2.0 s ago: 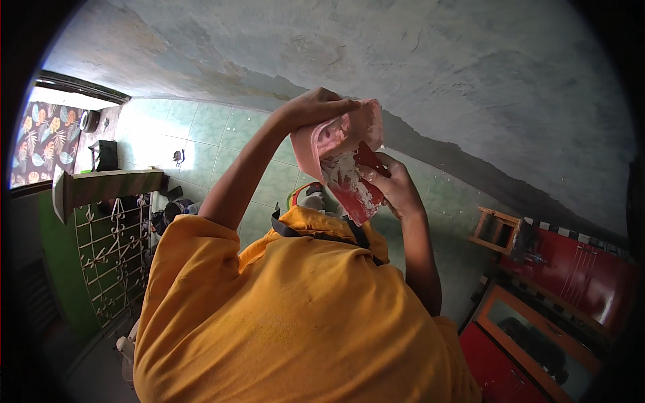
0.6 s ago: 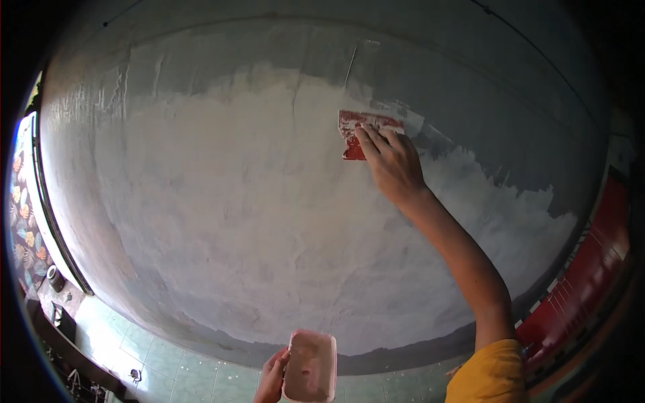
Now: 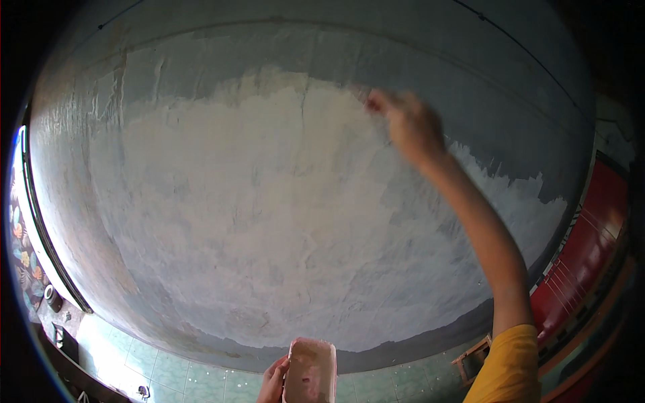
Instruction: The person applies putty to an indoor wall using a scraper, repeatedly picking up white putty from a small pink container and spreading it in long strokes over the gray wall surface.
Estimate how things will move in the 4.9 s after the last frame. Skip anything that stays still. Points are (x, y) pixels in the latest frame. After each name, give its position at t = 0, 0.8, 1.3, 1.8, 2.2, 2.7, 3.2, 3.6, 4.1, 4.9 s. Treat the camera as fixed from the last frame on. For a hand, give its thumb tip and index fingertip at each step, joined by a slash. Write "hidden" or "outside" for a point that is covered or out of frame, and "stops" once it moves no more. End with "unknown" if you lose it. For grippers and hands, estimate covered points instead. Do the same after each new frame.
red putty scraper: (377, 101) (384, 113) (356, 117) (344, 138) (346, 101) (398, 120) (384, 115) (396, 74) (371, 82) (422, 77)
right hand: (389, 106)/(374, 96) (391, 122)/(377, 113) (366, 123)/(353, 114) (349, 133)/(334, 123) (357, 107)/(341, 99) (409, 133)/(398, 114) (393, 121)/(383, 110) (412, 83)/(400, 70) (388, 87)/(376, 78) (438, 92)/(426, 75)

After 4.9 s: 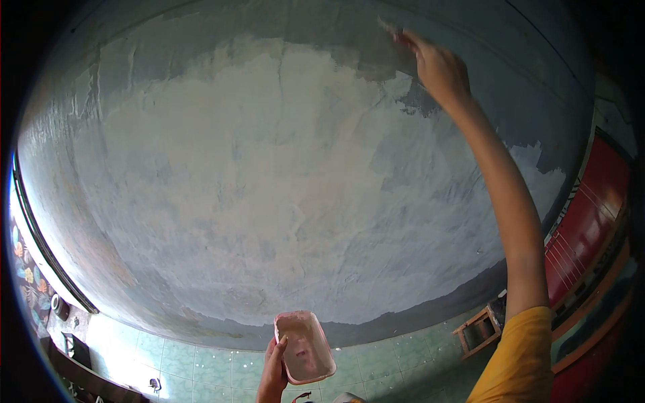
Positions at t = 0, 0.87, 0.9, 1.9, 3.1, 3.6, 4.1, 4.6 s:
pink plastic putty container: (304, 348) (335, 335) (337, 333) (377, 336) (331, 335) (328, 332) (325, 328) (323, 323)
red putty scraper: (399, 35) (372, 191) (375, 209) (391, 336) (366, 313) (360, 311) (333, 315) (364, 298)
left hand: (282, 336)/(289, 328) (312, 332)/(311, 318) (313, 330)/(310, 316) (373, 348)/(353, 328) (309, 331)/(307, 315) (317, 327)/(300, 312) (316, 327)/(298, 310) (299, 323)/(296, 306)
right hand: (418, 50)/(404, 33) (379, 199)/(375, 191) (381, 213)/(378, 206) (392, 341)/(393, 330) (374, 308)/(371, 307) (365, 311)/(365, 306) (336, 319)/(338, 314) (374, 293)/(374, 290)

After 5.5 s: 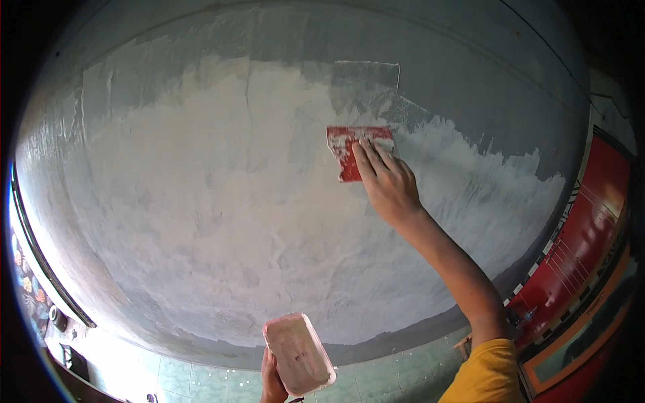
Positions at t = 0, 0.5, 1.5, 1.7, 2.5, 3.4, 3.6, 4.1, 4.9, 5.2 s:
pink plastic putty container: (299, 355) (300, 357) (298, 355) (301, 353) (298, 356) (348, 371) (343, 377) (332, 373) (320, 368) (326, 359)
red putty scraper: (357, 149) (345, 153) (377, 144) (403, 39) (368, 147) (392, 160) (398, 115) (396, 117) (417, 154) (457, 59)
left hand: (267, 352)/(279, 336) (271, 352)/(283, 338) (270, 350)/(281, 337) (273, 347)/(286, 335) (268, 352)/(279, 338) (323, 371)/(326, 355) (318, 377)/(321, 362) (307, 375)/(308, 358) (293, 368)/(299, 353) (301, 357)/(308, 344)
right hand: (369, 164)/(359, 143) (366, 148)/(353, 133) (393, 151)/(379, 132) (425, 56)/(408, 40) (387, 148)/(373, 137) (398, 175)/(390, 157) (416, 118)/(406, 103) (416, 121)/(406, 117) (431, 161)/(421, 149) (470, 73)/(463, 59)

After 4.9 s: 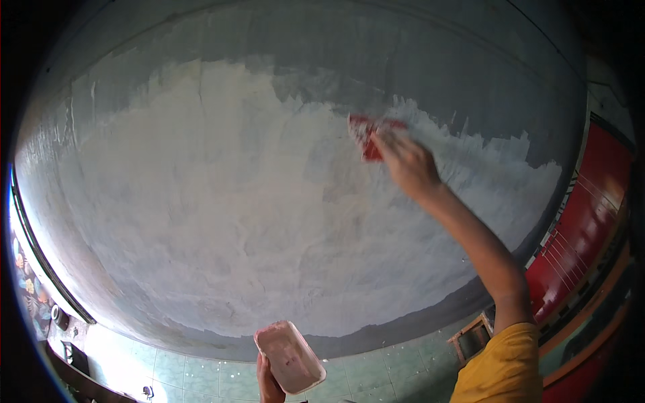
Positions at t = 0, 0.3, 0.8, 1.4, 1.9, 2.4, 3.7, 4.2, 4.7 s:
pink plastic putty container: (289, 357) (294, 348) (316, 347) (331, 357) (332, 358) (321, 346) (330, 341) (359, 334) (396, 343)
red putty scraper: (373, 136) (408, 36) (398, 28) (385, 104) (395, 89) (393, 86) (400, 48) (401, 246) (442, 282)
left hand: (261, 355)/(271, 341) (267, 344)/(277, 332) (286, 346)/(294, 332) (306, 360)/(307, 344) (303, 360)/(309, 347) (292, 346)/(298, 331) (306, 340)/(308, 325) (336, 335)/(329, 318) (372, 342)/(367, 327)
right hand: (389, 143)/(376, 131) (424, 49)/(415, 36) (416, 41)/(401, 32) (395, 112)/(388, 98) (404, 106)/(397, 89) (409, 96)/(398, 84) (420, 60)/(412, 50) (410, 239)/(400, 239) (450, 295)/(446, 286)

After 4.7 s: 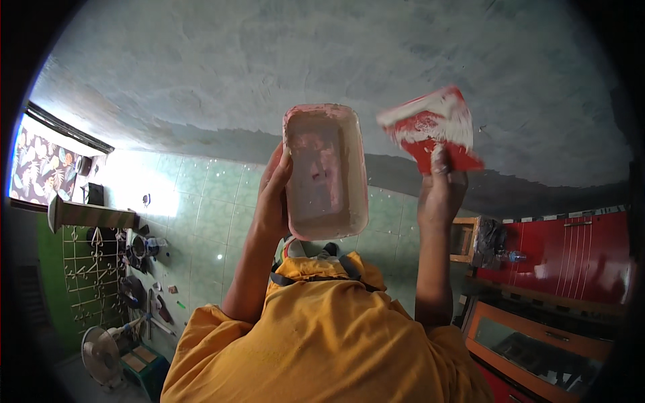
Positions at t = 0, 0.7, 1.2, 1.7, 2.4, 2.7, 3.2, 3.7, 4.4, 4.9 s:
pink plastic putty container: (324, 171) (341, 183) (310, 167) (252, 130) (263, 131) (262, 146) (273, 139) (274, 138) (269, 150) (273, 149)
red putty scraper: (431, 128) (413, 166) (377, 142) (369, 85) (277, 180) (283, 195) (370, 60) hidden hidden hidden
left hand: (284, 153)/(301, 135) (298, 168)/(310, 149) (264, 150)/(280, 133) (238, 98)/(244, 82) (268, 105)/(274, 98) (270, 116)/(275, 122) (251, 116)/(272, 116) (249, 114)/(270, 113) (245, 125)/(267, 124) (250, 124)/(272, 124)
right hand: (432, 151)/(436, 138) (403, 179)/(400, 171) (372, 155)/(379, 147) (371, 78)/(384, 63) (280, 167)/(283, 150) (286, 181)/(286, 174) (380, 56)/(391, 46) unknown

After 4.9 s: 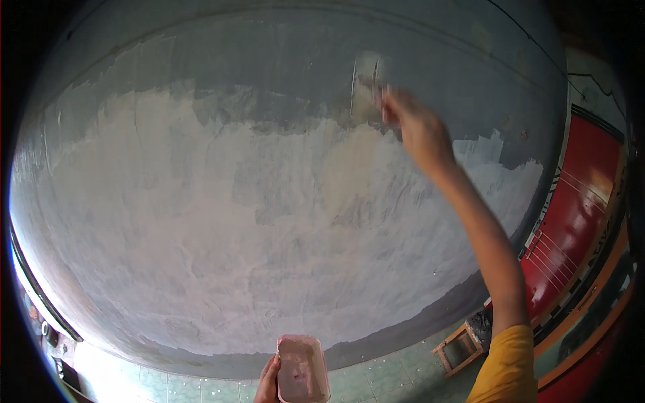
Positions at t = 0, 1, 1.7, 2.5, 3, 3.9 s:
pink plastic putty container: (302, 370) (340, 373) (352, 374) (326, 374) (326, 368) (323, 376)
red putty scraper: (383, 101) (373, 129) (375, 69) (377, 83) (404, 86) (397, 141)
left hand: (277, 356)/(290, 351) (313, 363)/(323, 356) (327, 371)/(334, 363) (296, 365)/(305, 357) (301, 357)/(309, 349) (297, 368)/(305, 360)
right hand: (397, 110)/(385, 95) (391, 126)/(380, 114) (384, 82)/(373, 63) (400, 91)/(381, 82) (422, 96)/(409, 82) (410, 147)/(398, 135)

